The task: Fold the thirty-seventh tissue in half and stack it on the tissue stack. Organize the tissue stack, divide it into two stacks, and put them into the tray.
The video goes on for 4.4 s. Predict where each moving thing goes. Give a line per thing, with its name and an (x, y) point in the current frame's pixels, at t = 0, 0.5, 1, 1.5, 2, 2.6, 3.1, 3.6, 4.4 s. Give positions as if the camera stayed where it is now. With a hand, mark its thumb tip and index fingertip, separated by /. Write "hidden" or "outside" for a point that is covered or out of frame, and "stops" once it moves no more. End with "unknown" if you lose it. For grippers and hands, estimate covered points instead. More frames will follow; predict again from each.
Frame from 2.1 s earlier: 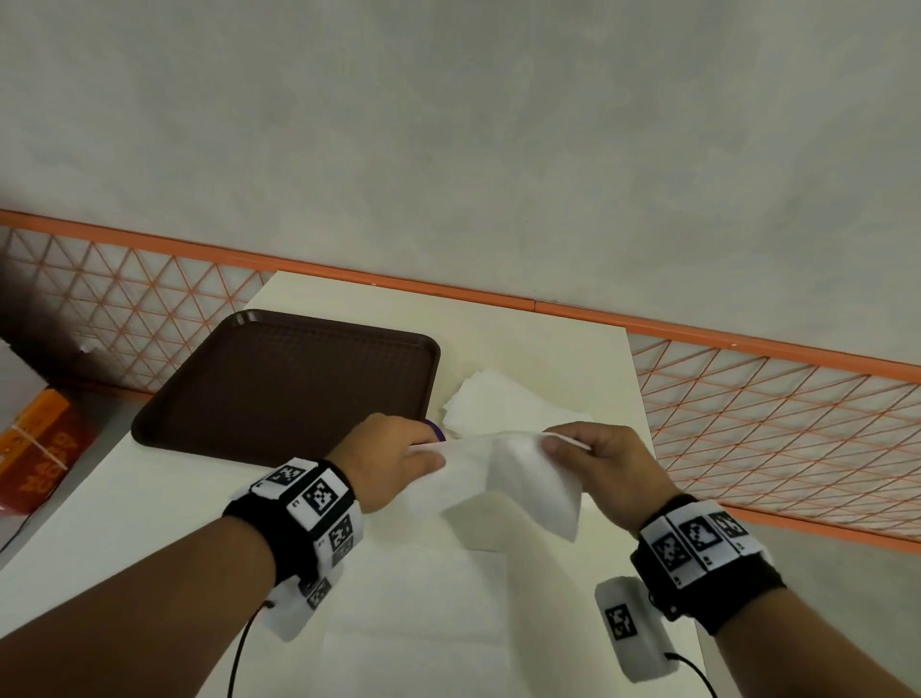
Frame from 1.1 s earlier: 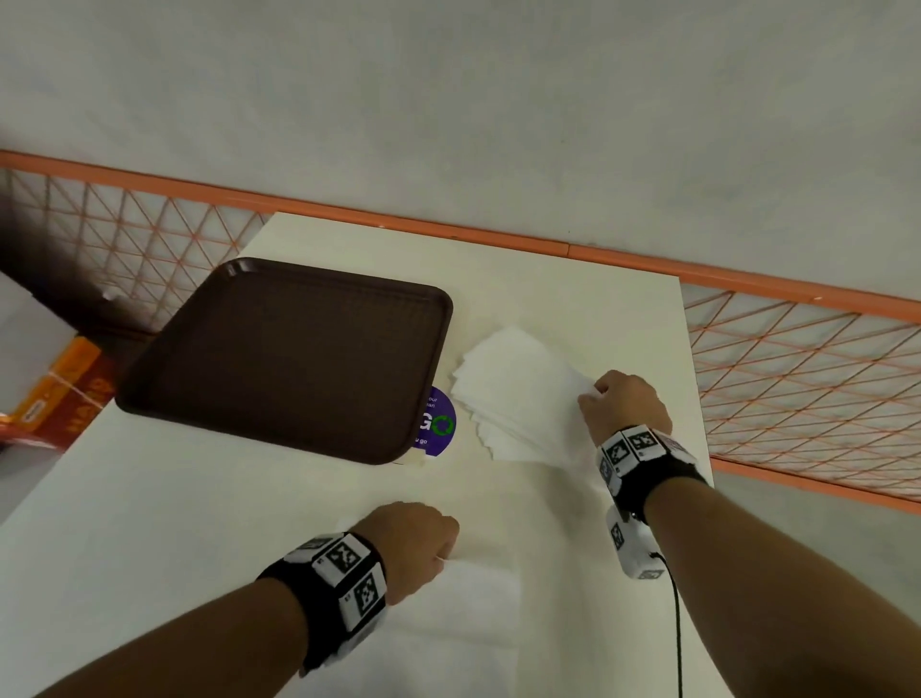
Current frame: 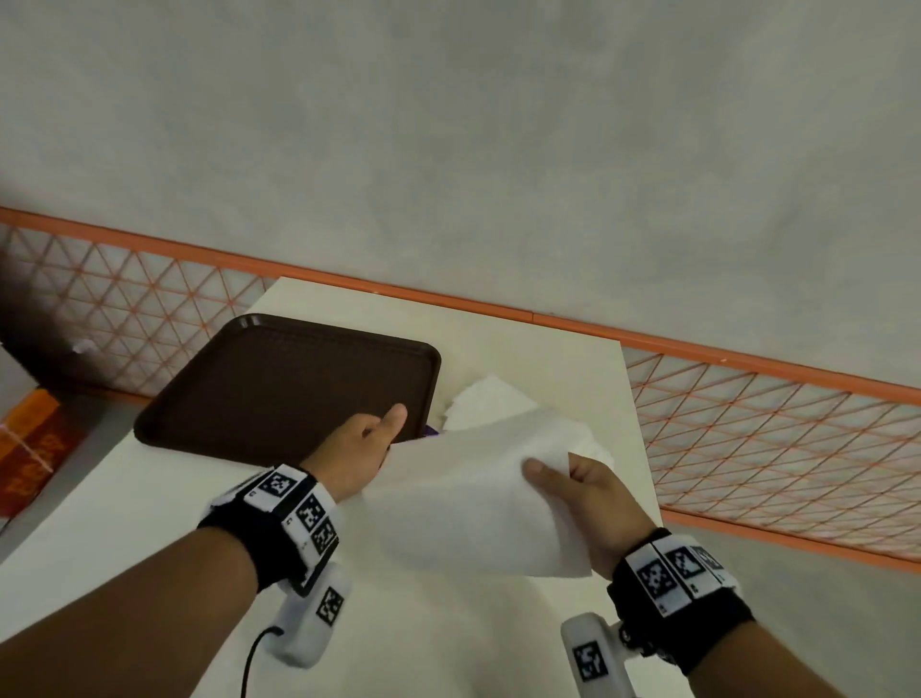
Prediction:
white tissue: (475, 496) (470, 470) (472, 472) (485, 473) (486, 510) (506, 509) (513, 482) (528, 465) (531, 433)
stack of folded white tissues: (497, 402) (497, 402) (497, 402) (497, 402) (497, 402) (497, 402) (497, 402) (497, 402) (558, 374)
left hand: (407, 402)/(400, 437) (421, 435)/(420, 408) (419, 430)/(424, 421) (448, 438)/(453, 439) (465, 452)/(468, 445) (459, 441)/(461, 425) (462, 418)/(467, 422) (478, 424)/(455, 438) (495, 400)/(463, 375)
right hand: (521, 466)/(513, 474) (538, 446)/(553, 420) (533, 471)/(536, 444) (500, 490)/(507, 448) (480, 470)/(481, 471) (540, 497)/(543, 505) (577, 488)/(579, 498) (584, 467)/(586, 479) (574, 438)/(620, 445)

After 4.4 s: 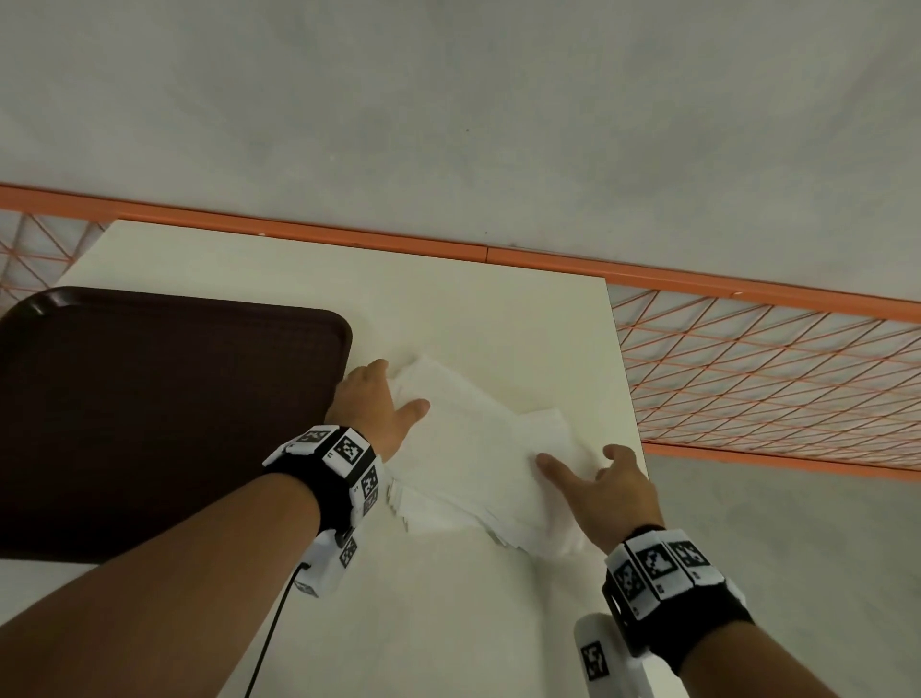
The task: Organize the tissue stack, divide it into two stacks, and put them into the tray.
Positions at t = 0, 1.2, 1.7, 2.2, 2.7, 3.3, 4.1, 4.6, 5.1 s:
stack of folded white tissues: (482, 468) (457, 533) (446, 546) (467, 590) (462, 600) (455, 618) (463, 632) (468, 624) (467, 585)
left hand: (426, 399)/(380, 361) (406, 495)/(348, 493) (397, 495)/(332, 476) (448, 502)/(408, 464) (445, 542)/(398, 553) (432, 602)/(384, 630) (423, 541)/(397, 512) (425, 551)/(379, 580) (442, 605)/(397, 589)
right hand: (541, 454)/(606, 445) (515, 529)/(568, 514) (497, 505)/(542, 446) (481, 566)/(529, 558) (473, 543)/(511, 542) (465, 617)/(513, 647) (494, 552)/(500, 510) (504, 542)/(546, 580) (488, 598)/(523, 595)

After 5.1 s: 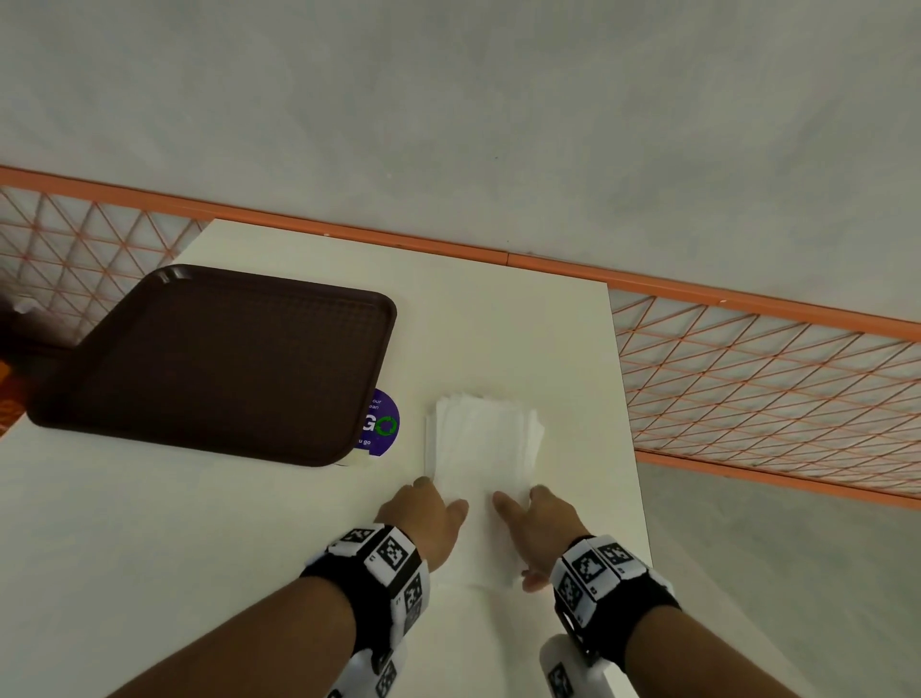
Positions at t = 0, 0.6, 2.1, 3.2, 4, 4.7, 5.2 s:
stack of folded white tissues: (481, 489) (486, 514) (479, 508) (481, 501) (477, 496) (481, 493) (478, 478)
left hand: (461, 497)/(426, 492) (463, 632)/(427, 527) (457, 442)/(428, 438) (449, 464)/(427, 471) (477, 435)/(453, 438) (465, 426)/(457, 406) (464, 423)/(451, 397)
right hand: (496, 490)/(523, 501) (488, 520)/(518, 553) (524, 453)/(542, 443) (476, 489)/(508, 488) (470, 499)/(473, 475) (500, 446)/(504, 430) (497, 443)/(515, 430)

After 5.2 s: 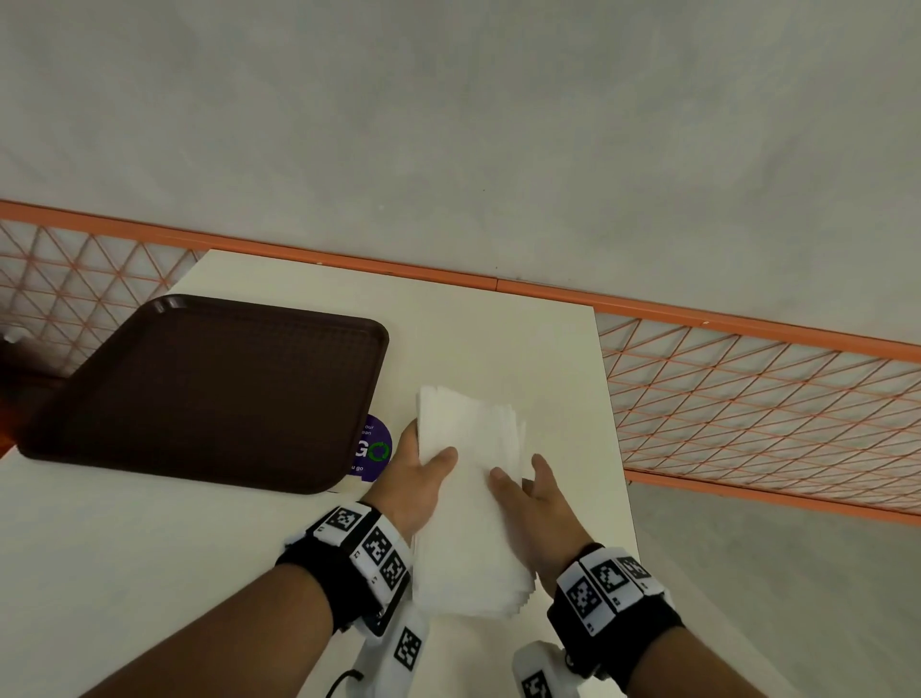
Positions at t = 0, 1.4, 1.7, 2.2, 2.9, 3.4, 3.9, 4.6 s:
stack of folded white tissues: (469, 504) (338, 483) (299, 479) (292, 459) (285, 436) (282, 373) (279, 399) (272, 396)
half stack of folded white tissues: hidden hidden hidden (218, 465) (182, 460) (161, 372) (177, 381) (165, 376)
left hand: (455, 449)/(442, 423) (298, 432)/(329, 451) (268, 440)/(294, 462) (232, 421)/(257, 437) (190, 412)/(199, 409) (157, 335)/(168, 336) (161, 356)/(140, 341) (197, 402)/(175, 353)
right hand: (487, 468)/(506, 455) (352, 468)/(375, 440) (296, 464)/(336, 448) (300, 455)/(310, 444) (297, 439)/(296, 428) (296, 372)/(305, 370) (282, 391)/(330, 373) (221, 430)/(276, 396)

